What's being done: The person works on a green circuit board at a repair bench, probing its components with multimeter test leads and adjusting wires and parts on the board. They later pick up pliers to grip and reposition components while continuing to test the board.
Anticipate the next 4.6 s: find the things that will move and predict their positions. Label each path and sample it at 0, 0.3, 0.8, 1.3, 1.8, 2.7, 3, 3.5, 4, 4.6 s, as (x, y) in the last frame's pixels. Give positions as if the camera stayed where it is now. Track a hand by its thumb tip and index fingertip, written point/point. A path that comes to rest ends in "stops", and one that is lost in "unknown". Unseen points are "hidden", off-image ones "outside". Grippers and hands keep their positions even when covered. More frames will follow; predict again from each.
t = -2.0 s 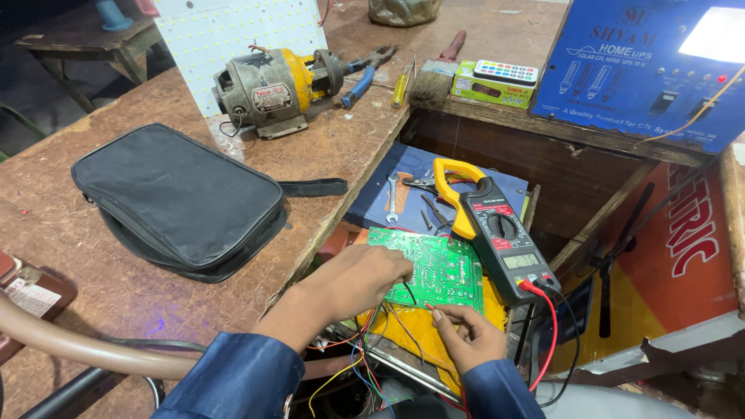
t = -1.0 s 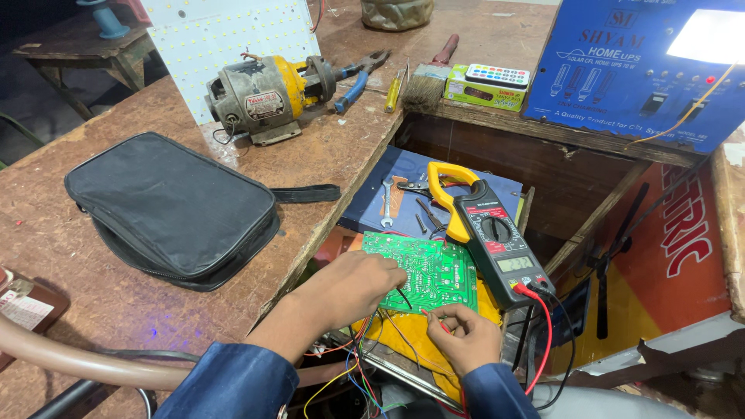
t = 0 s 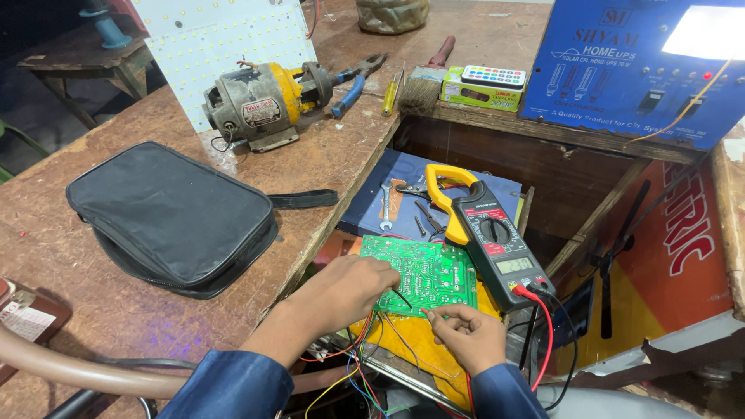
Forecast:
black multimeter test probe: (400, 297) (399, 297) (401, 297) (401, 297) (405, 296) (422, 303) stops
left hand: (381, 290)/(387, 289) (377, 293)/(384, 289) (378, 292)/(386, 290) (379, 292)/(385, 289) (382, 291)/(389, 289) (395, 306)/(407, 300) stops

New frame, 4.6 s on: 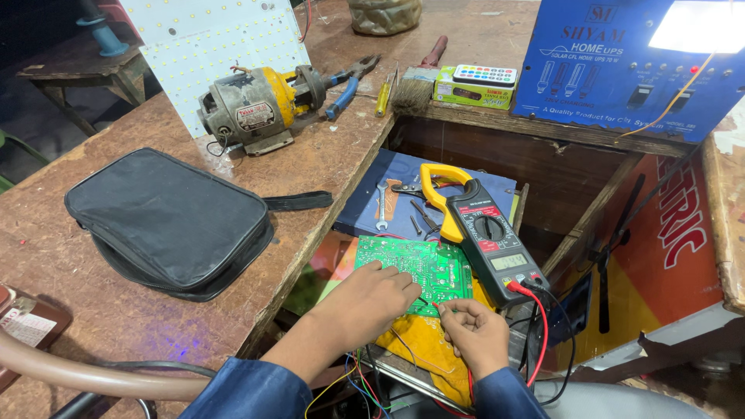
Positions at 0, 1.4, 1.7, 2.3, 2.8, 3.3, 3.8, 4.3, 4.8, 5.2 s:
red multimeter test probe: (440, 308) (448, 307) stops
left hand: (391, 308)/(402, 301) (408, 313)/(415, 306) stops
right hand: (441, 310)/(442, 308) (450, 311)/(452, 308) stops

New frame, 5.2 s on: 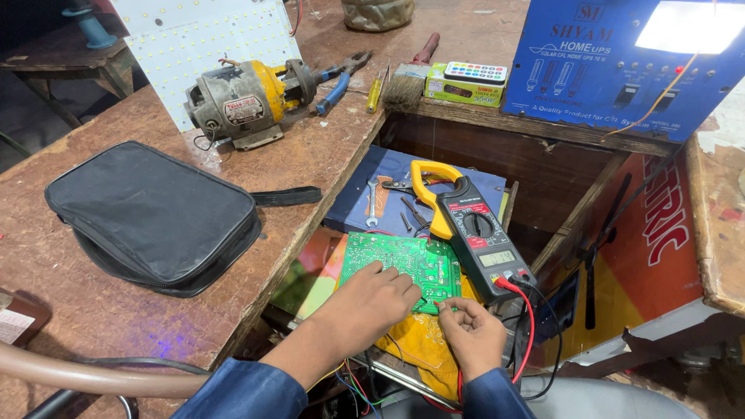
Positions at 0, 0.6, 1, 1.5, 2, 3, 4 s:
black multimeter test probe: (421, 300) (421, 300) (422, 301) (419, 272) (414, 255) (423, 266) (423, 268)
red multimeter test probe: (442, 307) (441, 306) (442, 308) (445, 296) (449, 288) (455, 305) (454, 305)
left hand: (395, 310)/(403, 304) (394, 311)/(403, 304) (395, 311)/(402, 303) (388, 293)/(399, 281) (394, 280)/(406, 264) (399, 290)/(408, 279) (395, 300)/(407, 282)
right hand: (443, 308)/(444, 305) (442, 310)/(443, 307) (443, 310)/(444, 307) (447, 303)/(447, 298) (457, 304)/(452, 286) (445, 300)/(450, 290) (444, 300)/(448, 293)

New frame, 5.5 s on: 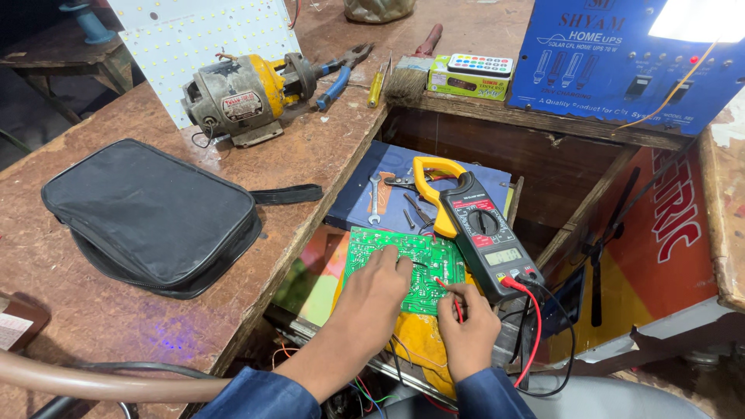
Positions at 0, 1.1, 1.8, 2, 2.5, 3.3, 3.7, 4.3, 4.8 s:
black multimeter test probe: (418, 264) (416, 249) (419, 247) (419, 249) (416, 249) (421, 256) (426, 264) (386, 220) (391, 238)
red multimeter test probe: (456, 304) (461, 306) (463, 305) (463, 305) (460, 305) (457, 295) (456, 278) stops
left hand: (386, 293)/(400, 273) (402, 255)/(406, 246) (403, 255)/(410, 245) (402, 256)/(410, 246) (400, 256)/(407, 248) (400, 267)/(413, 251) (394, 285)/(413, 258) (355, 259)/(370, 220) (361, 262)/(372, 236)
right hand: (447, 297)/(452, 289) (451, 298)/(456, 292) (453, 297)/(457, 290) (452, 297)/(457, 290) (450, 297)/(453, 291) (450, 294)/(454, 288) (455, 290)/(457, 270) (456, 292)/(453, 274) (458, 291)/(454, 278)

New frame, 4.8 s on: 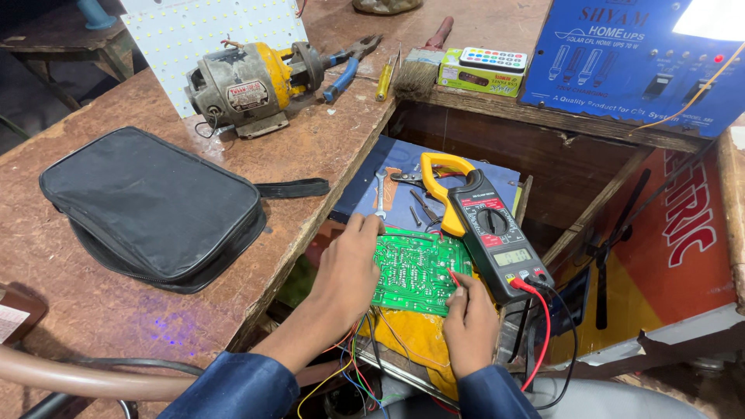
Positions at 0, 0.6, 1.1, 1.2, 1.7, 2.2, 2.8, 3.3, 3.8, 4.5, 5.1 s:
black multimeter test probe: (395, 235) (397, 280) (403, 320) (398, 321) (392, 321) (397, 324) stops
red multimeter test probe: (454, 278) (449, 290) (456, 314) (456, 318) (455, 329) (454, 329) (451, 328) (447, 329) (443, 332) stops
left hand: (364, 258)/(376, 233) (373, 273)/(388, 251) (388, 299)/(407, 279) (383, 296)/(405, 276) (375, 300)/(397, 279) (378, 305)/(395, 289) (374, 309)/(395, 288) (371, 313)/(391, 292) (366, 314)/(388, 292) (365, 316)/(388, 294) (360, 317)/(386, 294)
right hand: (461, 290)/(457, 277) (458, 295)/(452, 287) (470, 313)/(456, 310) (473, 315)/(454, 309) (485, 330)/(452, 320) (473, 322)/(451, 320) (466, 324)/(448, 323) (462, 325)/(446, 325) stops

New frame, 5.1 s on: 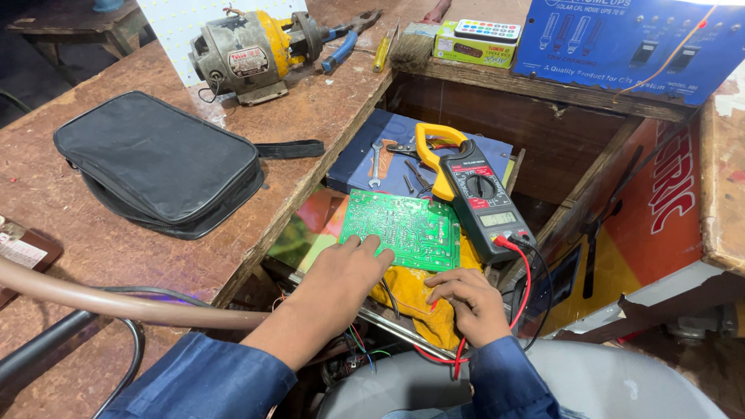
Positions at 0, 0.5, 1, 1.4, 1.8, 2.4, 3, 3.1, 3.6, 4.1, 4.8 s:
black multimeter test probe: (389, 294) (382, 287) (346, 238) (356, 240) (359, 242) (365, 241) stops
red multimeter test probe: (434, 304) (434, 304) (435, 288) (437, 278) (438, 264) (403, 251) (398, 261) (398, 261) (402, 262) (412, 266) (411, 266)
left hand: (355, 284)/(381, 263) (348, 278)/(375, 251) (315, 240)/(323, 225) (325, 241)/(336, 224) (327, 249)/(339, 222) (337, 249)/(349, 211) (336, 254)/(346, 230) (336, 254)/(347, 230) (336, 255)/(347, 232) (339, 251)/(346, 232) (333, 256)/(343, 233)
right hand: (451, 301)/(436, 300) (449, 300)/(434, 299) (448, 287)/(436, 283) (446, 280)/(441, 268) (447, 268)/(449, 262) (407, 252)/(406, 247) (396, 261)/(397, 260) (397, 261)/(397, 259) stops

